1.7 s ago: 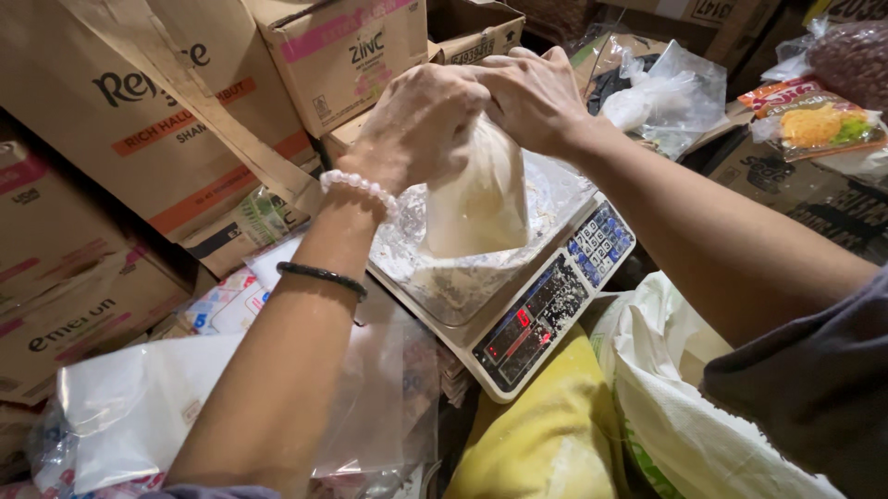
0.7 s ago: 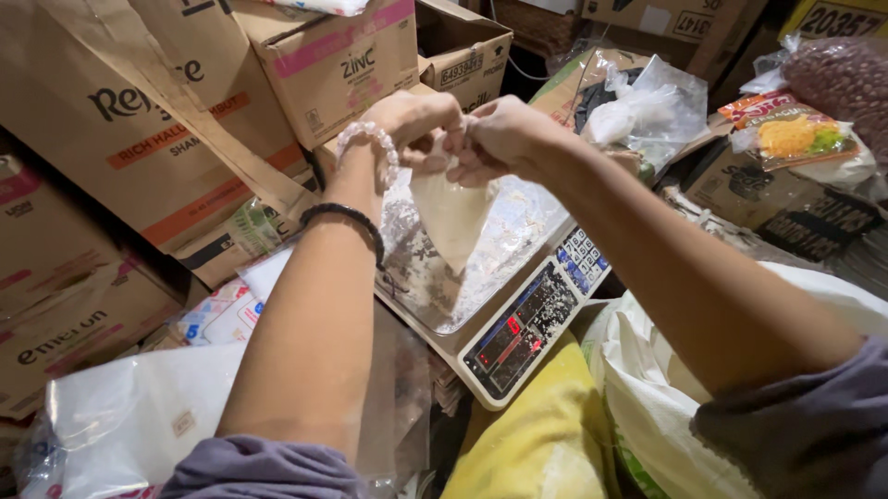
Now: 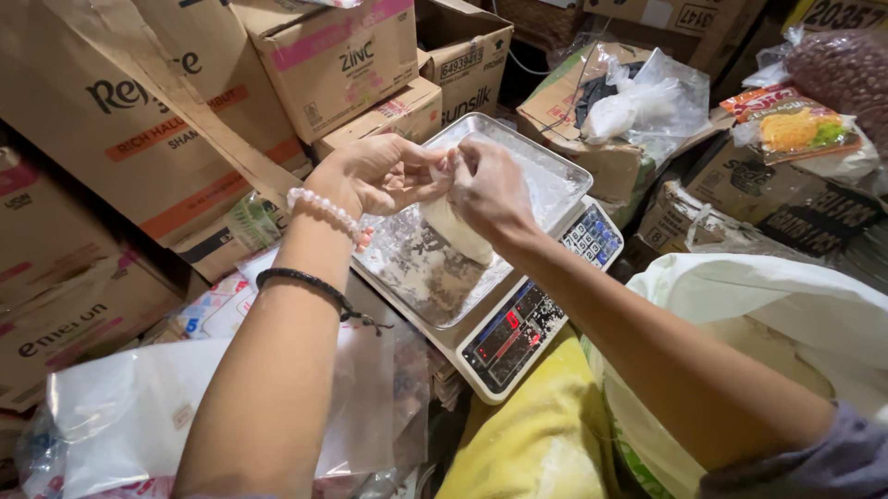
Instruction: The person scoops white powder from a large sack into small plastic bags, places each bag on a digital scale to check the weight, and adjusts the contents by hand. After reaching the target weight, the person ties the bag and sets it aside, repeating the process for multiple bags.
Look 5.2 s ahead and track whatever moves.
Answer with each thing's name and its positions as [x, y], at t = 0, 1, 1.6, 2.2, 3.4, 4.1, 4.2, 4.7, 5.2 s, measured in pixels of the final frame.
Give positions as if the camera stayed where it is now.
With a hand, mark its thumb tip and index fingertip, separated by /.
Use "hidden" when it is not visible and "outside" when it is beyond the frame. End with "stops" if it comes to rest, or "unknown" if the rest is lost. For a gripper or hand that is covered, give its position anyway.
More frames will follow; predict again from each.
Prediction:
small plastic bag of white powder: [455, 222] [463, 216] [456, 213] [471, 206] [472, 201] [485, 211] [485, 211] [489, 204] [491, 205]
left hand: [443, 153]/[446, 158] [433, 183]/[432, 170] [421, 178]/[426, 161] [454, 144]/[449, 146] [465, 118]/[462, 132] [484, 120]/[482, 126] [475, 122]/[484, 123] [489, 139]/[495, 140] [486, 122]/[490, 136]
right hand: [458, 154]/[452, 174] [440, 173]/[423, 151] [447, 153]/[441, 130] [476, 133]/[478, 129] [477, 154]/[478, 148] [484, 130]/[493, 129] [488, 126]/[495, 130] [488, 104]/[496, 122] [489, 98]/[493, 113]

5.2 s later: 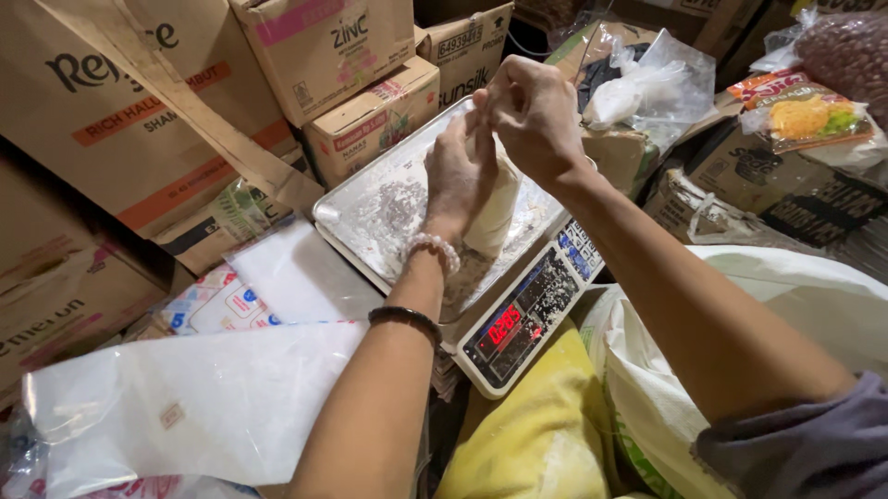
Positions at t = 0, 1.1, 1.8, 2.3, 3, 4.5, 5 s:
small plastic bag of white powder: [494, 201] [487, 201] [534, 212] [632, 238] [815, 337] outside outside
left hand: [492, 113]/[494, 127] [455, 128]/[473, 137] [514, 114]/[527, 120] [645, 128]/[665, 135] outside outside outside
right hand: [496, 87]/[500, 104] [521, 152]/[499, 177] [546, 186]/[508, 182] [650, 207]/[604, 194] [814, 312]/[765, 279] outside outside

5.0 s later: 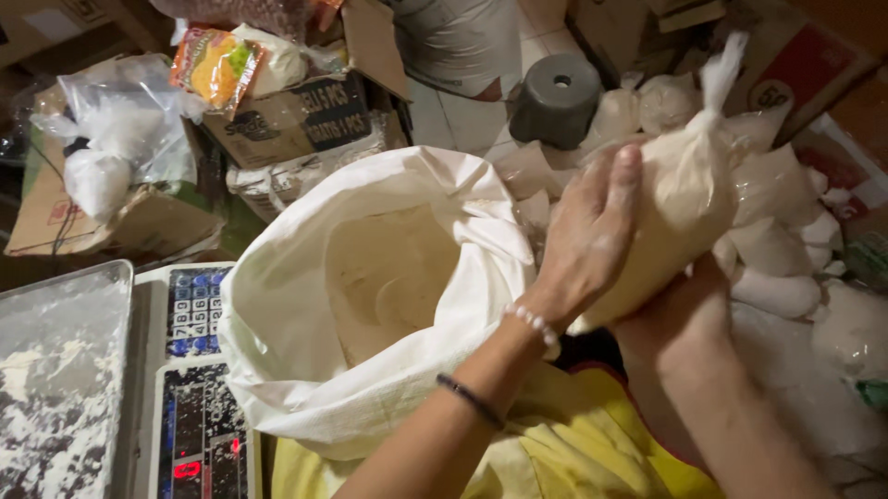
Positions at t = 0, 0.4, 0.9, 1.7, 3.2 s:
large white sack of powder: [377, 294] [377, 294] [377, 294] [377, 294] [397, 261]
left hand: [627, 154]/[629, 145] [697, 129]/[696, 123] [535, 170]/[538, 163] [435, 202]/[438, 193] [286, 276]/[250, 213]
right hand: [702, 214]/[641, 185] [844, 140]/[751, 120] [587, 164]/[551, 147] [460, 198]/[438, 182] [419, 204]/[406, 176]

